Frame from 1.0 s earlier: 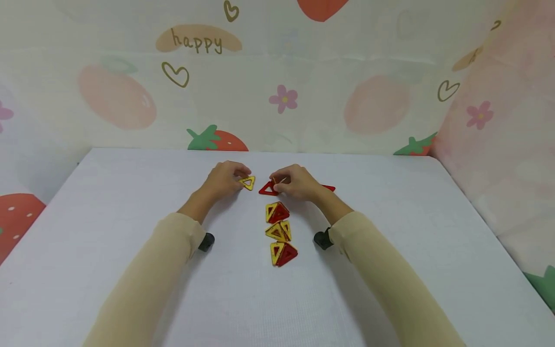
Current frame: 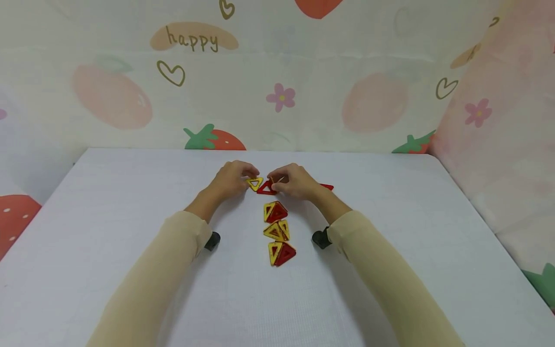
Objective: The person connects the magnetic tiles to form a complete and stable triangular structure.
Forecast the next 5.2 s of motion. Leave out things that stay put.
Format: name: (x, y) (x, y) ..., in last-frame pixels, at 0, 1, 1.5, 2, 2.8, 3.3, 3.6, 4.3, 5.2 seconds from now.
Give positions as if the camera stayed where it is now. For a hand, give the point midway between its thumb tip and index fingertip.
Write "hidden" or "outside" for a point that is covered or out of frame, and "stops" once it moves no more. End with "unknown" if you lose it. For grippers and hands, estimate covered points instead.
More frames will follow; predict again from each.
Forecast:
left hand: (252, 179) (254, 178) (256, 180) (257, 180) (256, 173) (260, 172) (261, 172) (262, 175) (263, 180)

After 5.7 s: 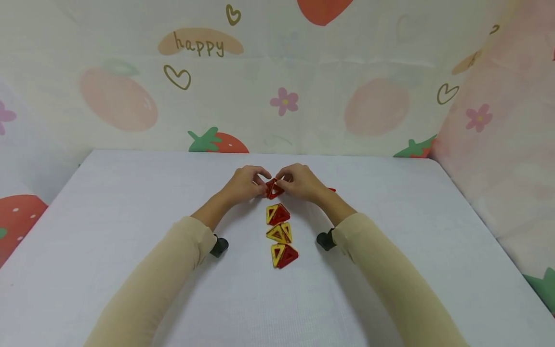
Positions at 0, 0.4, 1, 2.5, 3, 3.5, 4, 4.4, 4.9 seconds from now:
red triangular magnetic tile: (331, 190) (331, 190) hidden (322, 192) (311, 191) (302, 191) (296, 192) (294, 192) (291, 192)
right hand: (274, 182) (275, 182) (279, 179) (320, 191) (309, 190) (301, 191) (296, 191) (294, 191) (291, 190)

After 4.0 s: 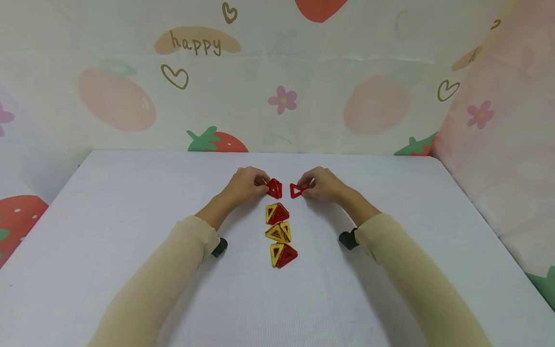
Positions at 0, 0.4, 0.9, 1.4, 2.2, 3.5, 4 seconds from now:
red triangular magnetic tile: (296, 191) (293, 191) (291, 191) (288, 191) (288, 190) (280, 189) (278, 191)
right hand: (296, 190) (293, 190) (291, 189) (289, 189) (288, 189) (279, 182) (277, 184)

